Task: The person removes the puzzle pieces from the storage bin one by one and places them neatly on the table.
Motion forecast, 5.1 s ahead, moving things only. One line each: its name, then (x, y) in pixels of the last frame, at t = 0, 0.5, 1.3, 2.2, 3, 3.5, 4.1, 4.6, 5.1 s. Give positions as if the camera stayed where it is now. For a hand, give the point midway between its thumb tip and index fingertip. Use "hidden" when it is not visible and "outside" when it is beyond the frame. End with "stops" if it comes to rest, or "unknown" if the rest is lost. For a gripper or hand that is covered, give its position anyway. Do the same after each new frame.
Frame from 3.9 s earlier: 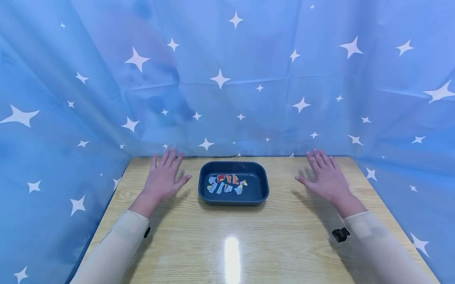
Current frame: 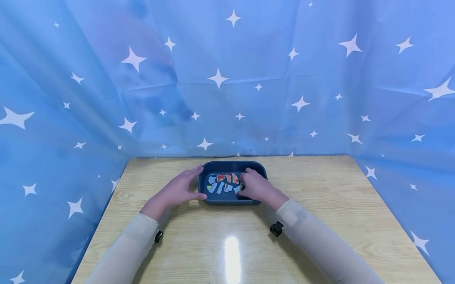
light blue and yellow puzzle piece: (238, 189) (238, 189) (237, 189) (236, 192) (236, 186) (244, 177) (267, 172) (278, 173) (277, 176)
right hand: (243, 190) (242, 190) (244, 188) (247, 190) (247, 183) (256, 177) (280, 172) (291, 174) (290, 177)

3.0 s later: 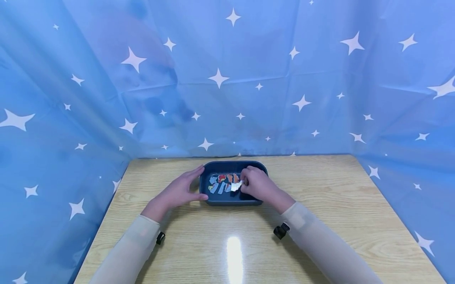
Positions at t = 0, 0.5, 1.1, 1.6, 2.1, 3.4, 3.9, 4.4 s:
light blue and yellow puzzle piece: (237, 186) (245, 177) (268, 172) (279, 173) (279, 176) stops
right hand: (248, 184) (257, 177) (281, 172) (293, 174) (291, 177) (289, 177) (273, 169) (246, 177)

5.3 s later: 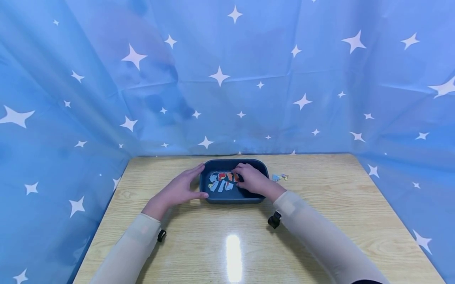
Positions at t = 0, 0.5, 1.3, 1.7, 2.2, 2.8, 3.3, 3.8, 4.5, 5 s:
larger orange puzzle piece: (236, 177) (236, 177) (237, 178) (237, 180) (237, 178) (240, 173) (252, 170) (263, 172) (281, 172) (290, 176)
right hand: (239, 178) (240, 180) (240, 180) (241, 180) (241, 178) (245, 173) (256, 171) (268, 172) (286, 173) (296, 177)

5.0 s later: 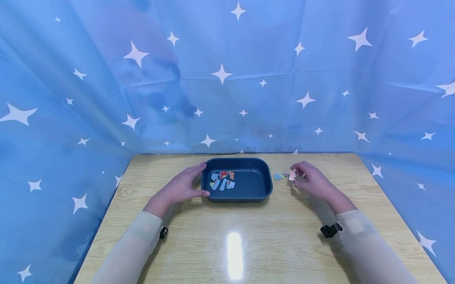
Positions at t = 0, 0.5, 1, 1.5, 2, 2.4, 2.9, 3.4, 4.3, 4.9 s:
right hand: (298, 176) (300, 177) (299, 179) (300, 178) (294, 174) (279, 169) (253, 176) (238, 181) (236, 176) (235, 177)

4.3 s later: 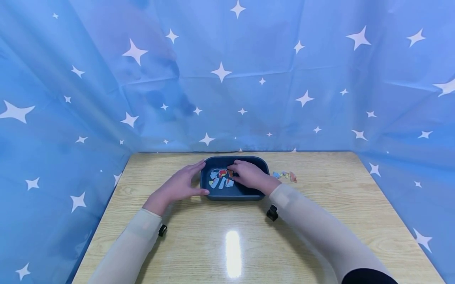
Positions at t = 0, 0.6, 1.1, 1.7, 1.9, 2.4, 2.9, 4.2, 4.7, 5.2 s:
small orange puzzle piece: (230, 174) (231, 174) (233, 174) (235, 176) (236, 175) (239, 175) (244, 172) (272, 174) (291, 171) (297, 175)
right hand: (235, 175) (234, 175) (237, 177) (239, 179) (240, 178) (242, 175) (247, 173) (275, 173) (294, 174) (303, 175)

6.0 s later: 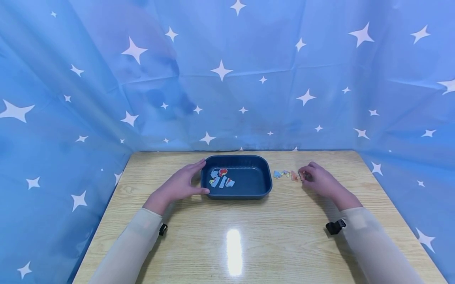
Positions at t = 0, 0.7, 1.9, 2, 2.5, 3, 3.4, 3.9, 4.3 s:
right hand: (307, 177) (305, 178) (291, 168) (286, 167) (260, 171) (247, 177) (239, 181) (236, 185) (235, 185)

